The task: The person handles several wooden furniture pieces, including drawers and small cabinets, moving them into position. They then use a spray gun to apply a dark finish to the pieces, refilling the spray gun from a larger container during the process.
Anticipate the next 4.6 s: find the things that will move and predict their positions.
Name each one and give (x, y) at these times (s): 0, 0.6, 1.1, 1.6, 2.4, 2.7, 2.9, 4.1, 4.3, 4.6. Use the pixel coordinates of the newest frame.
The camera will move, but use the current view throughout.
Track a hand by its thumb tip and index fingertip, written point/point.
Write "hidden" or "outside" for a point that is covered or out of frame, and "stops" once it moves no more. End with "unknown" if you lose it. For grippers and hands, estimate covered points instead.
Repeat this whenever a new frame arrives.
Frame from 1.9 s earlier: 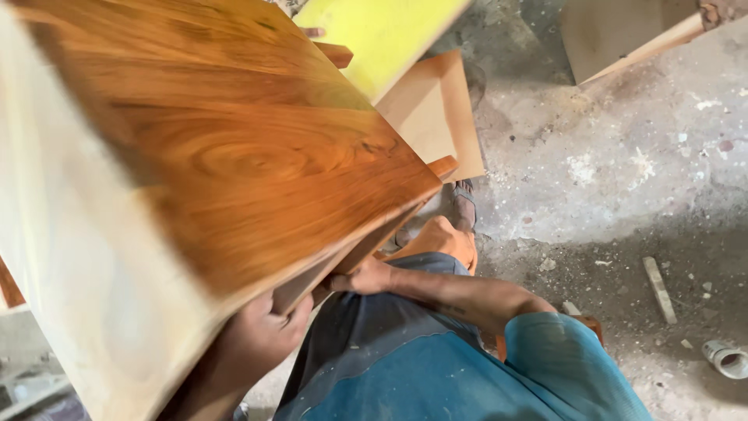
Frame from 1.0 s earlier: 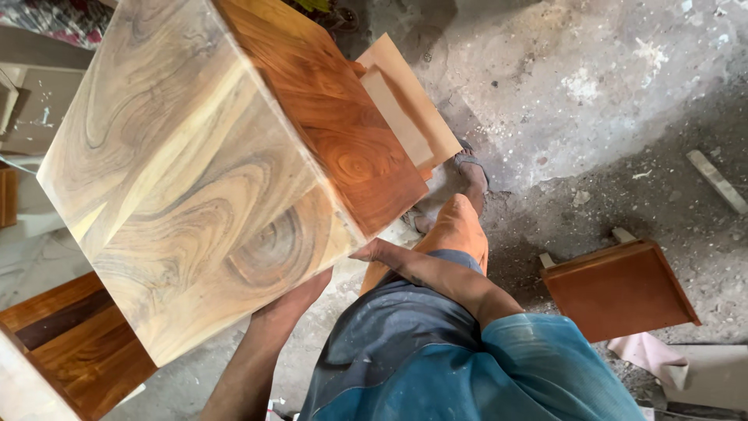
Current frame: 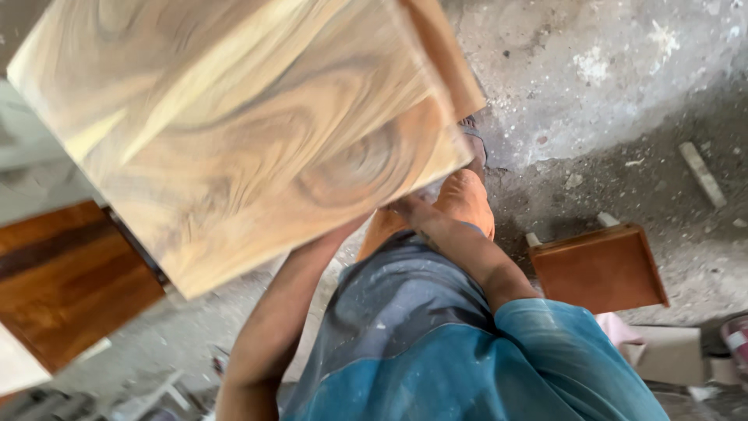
wooden cabinet with swirl-grain top: (245, 117) (348, 139) (334, 120) outside stops
left hand: (386, 170)/(379, 144) (265, 305)/(262, 285) (339, 249)/(339, 244) (372, 247)/(370, 240) (598, 26)/(590, 19) outside outside outside outside outside
right hand: (338, 190)/(333, 173) (396, 143)/(396, 142) (413, 137)/(401, 134) (481, 196)/(481, 167) outside unknown

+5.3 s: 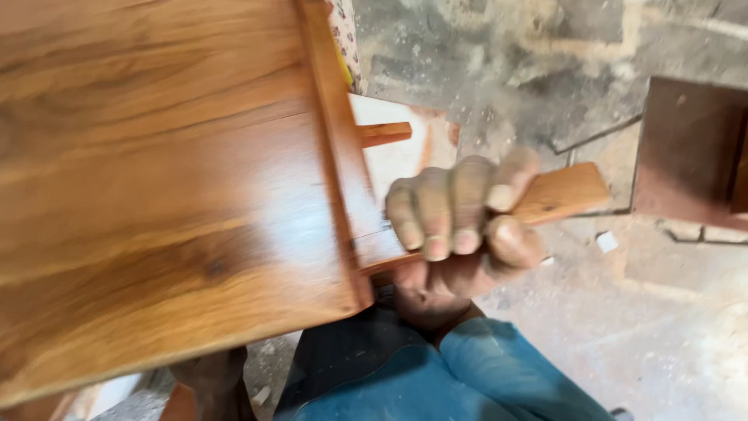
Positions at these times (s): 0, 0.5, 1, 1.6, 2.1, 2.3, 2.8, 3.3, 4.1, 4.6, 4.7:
wooden cabinet with pale plank top: (181, 175) (180, 194) (223, 129) (308, 98) (357, 69) (349, 73) (340, 77) (382, 61) (473, 125) stops
left hand: (233, 317)/(223, 311) (260, 329)/(251, 313) (315, 228)/(313, 212) (392, 205)/(394, 188) (418, 191)/(423, 186) (422, 187)/(428, 180) (427, 189)/(426, 183) (413, 191)/(401, 174) (447, 296)/(438, 292) (650, 239)/(641, 234) (705, 241)/(695, 237)
right hand: (506, 230)/(501, 211) (326, 286)/(334, 240) (328, 203)/(334, 198) (348, 193)/(352, 180) (365, 183)/(367, 171) (359, 185)/(360, 171) (357, 189)/(353, 177) (407, 244)/(419, 224) (658, 311)/(671, 290) outside outside

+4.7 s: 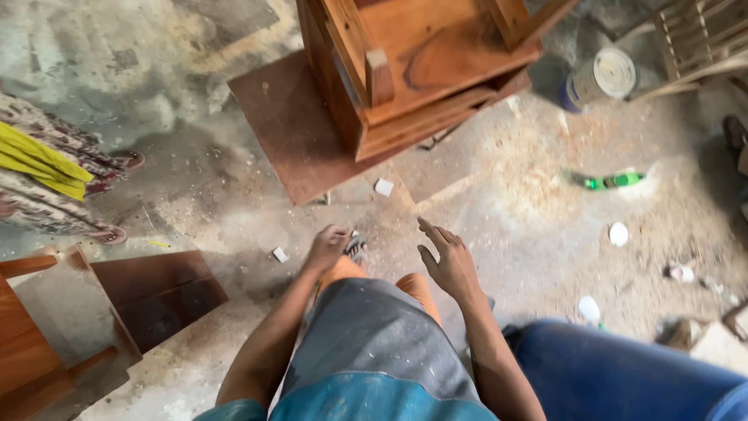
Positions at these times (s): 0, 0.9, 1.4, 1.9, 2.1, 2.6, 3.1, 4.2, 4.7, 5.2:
wooden cabinet with cream-streaked top: (415, 68) (429, 30) (433, 25) (407, 10) (407, 7) outside outside (321, 93) (320, 62) (327, 33)
left hand: (348, 235)/(347, 231) (403, 118)/(402, 112) (406, 107)/(410, 96) (410, 92)/(414, 84) (414, 86)/(422, 92) (447, 63)/(452, 78) (465, 67)/(466, 71) (500, 73)/(485, 62) (460, 96)/(449, 78) (426, 100)/(411, 78)
right hand: (418, 247)/(418, 217) (353, 97)/(345, 51) (362, 86)/(369, 78) (362, 71)/(368, 65) (369, 49)/(373, 40) outside outside (482, 121)/(468, 106) (399, 173)/(385, 162) (370, 143)/(355, 136)

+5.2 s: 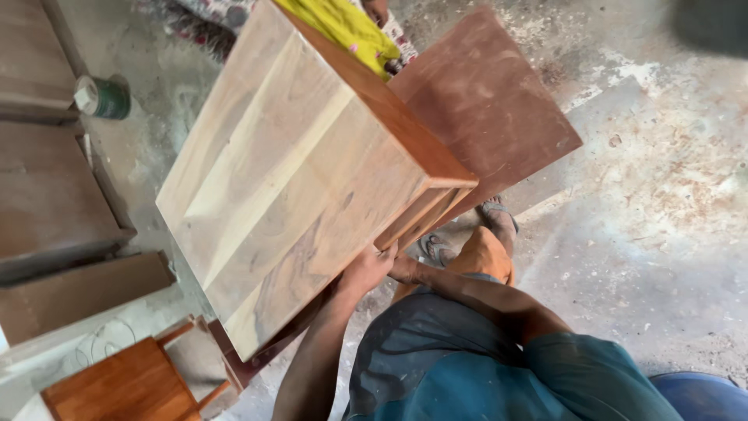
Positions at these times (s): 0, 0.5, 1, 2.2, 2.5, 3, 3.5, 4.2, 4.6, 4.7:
wooden cabinet with cream-streaked top: (304, 181) (332, 175) (343, 186) (309, 192) hidden hidden hidden hidden hidden hidden
left hand: (394, 245)/(378, 222) (417, 246)/(416, 224) (423, 246)/(413, 231) (438, 413)/(438, 413) outside outside outside outside outside outside
right hand: (364, 265)/(356, 251) (374, 262)/(368, 253) (416, 244)/(413, 243) (394, 312)/(380, 297) (363, 323)/(358, 312) (273, 420)/(274, 414) outside outside outside outside

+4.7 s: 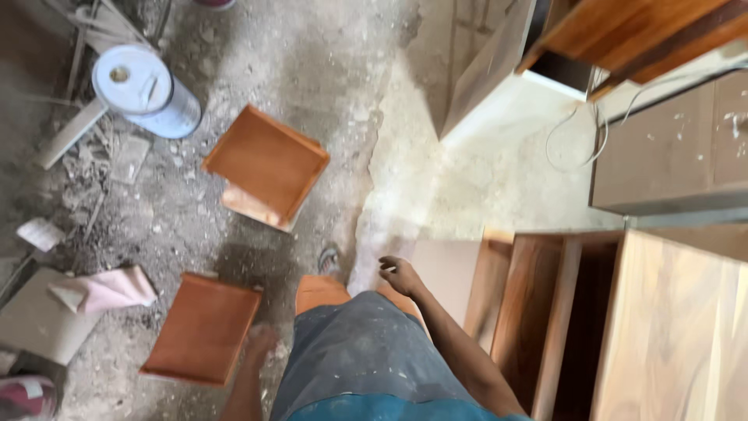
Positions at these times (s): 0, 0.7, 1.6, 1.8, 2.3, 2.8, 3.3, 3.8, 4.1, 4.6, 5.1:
left hand: (283, 321)/(283, 322) (350, 116)/(343, 118) outside outside outside outside outside outside outside outside outside
right hand: (380, 271)/(378, 259) (433, 79)/(430, 75) outside outside outside outside outside outside outside outside outside

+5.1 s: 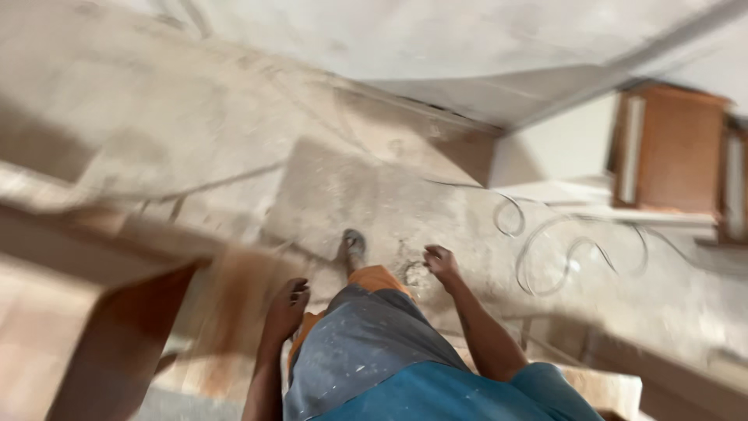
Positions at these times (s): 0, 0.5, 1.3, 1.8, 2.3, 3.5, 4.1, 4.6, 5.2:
left hand: (308, 290)/(305, 279) (391, 197)/(391, 189) (589, 202)/(587, 201) (713, 247)/(714, 245) outside outside outside outside outside
right hand: (423, 252)/(423, 246) (464, 266)/(466, 261) (541, 315)/(544, 315) (654, 352)/(657, 351) (661, 338)/(657, 341) (668, 346)/(655, 348) (650, 348)/(644, 351) (723, 351)/(745, 389) outside/(741, 358)

